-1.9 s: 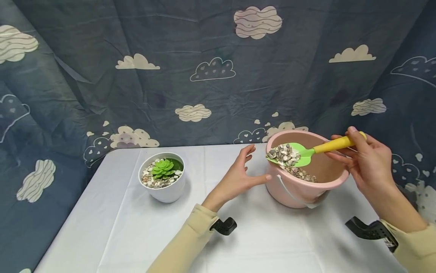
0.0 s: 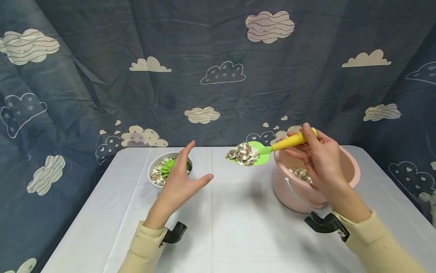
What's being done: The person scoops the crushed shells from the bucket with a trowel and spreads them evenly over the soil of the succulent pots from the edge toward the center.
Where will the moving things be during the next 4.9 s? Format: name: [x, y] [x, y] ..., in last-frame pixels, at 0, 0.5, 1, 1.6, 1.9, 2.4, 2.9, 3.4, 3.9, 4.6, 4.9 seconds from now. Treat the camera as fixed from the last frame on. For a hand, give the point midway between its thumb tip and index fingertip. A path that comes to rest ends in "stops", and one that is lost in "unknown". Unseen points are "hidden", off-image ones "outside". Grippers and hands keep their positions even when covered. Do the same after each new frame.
green trowel with yellow handle: [271, 149] [255, 148] [239, 149] [224, 151] [217, 148] [208, 146] [204, 143] [201, 142] stops
left hand: [209, 157] [182, 158] [171, 165] [169, 169] unknown
right hand: [306, 128] [289, 127] [270, 130] [253, 132] [246, 132] [236, 130] [230, 129] [226, 127] stops

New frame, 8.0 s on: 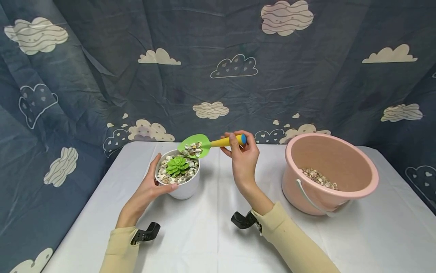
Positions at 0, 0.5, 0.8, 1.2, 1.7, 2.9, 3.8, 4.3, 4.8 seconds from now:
green trowel with yellow handle: [211, 144] [210, 145] [211, 145] [211, 145] [211, 145] [213, 143] [231, 141] [266, 141] [293, 143]
right hand: [238, 134] [236, 135] [237, 135] [237, 135] [236, 136] [238, 135] [269, 129] [311, 128] [343, 130]

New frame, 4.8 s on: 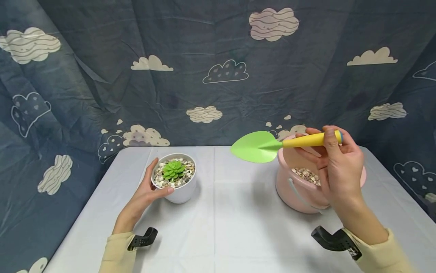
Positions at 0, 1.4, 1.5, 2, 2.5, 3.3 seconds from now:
green trowel with yellow handle: [283, 144] [320, 160] [320, 164] [316, 168] [314, 167] [309, 166]
right hand: [329, 130] [339, 131] [334, 134] [324, 139] [324, 138] [319, 138]

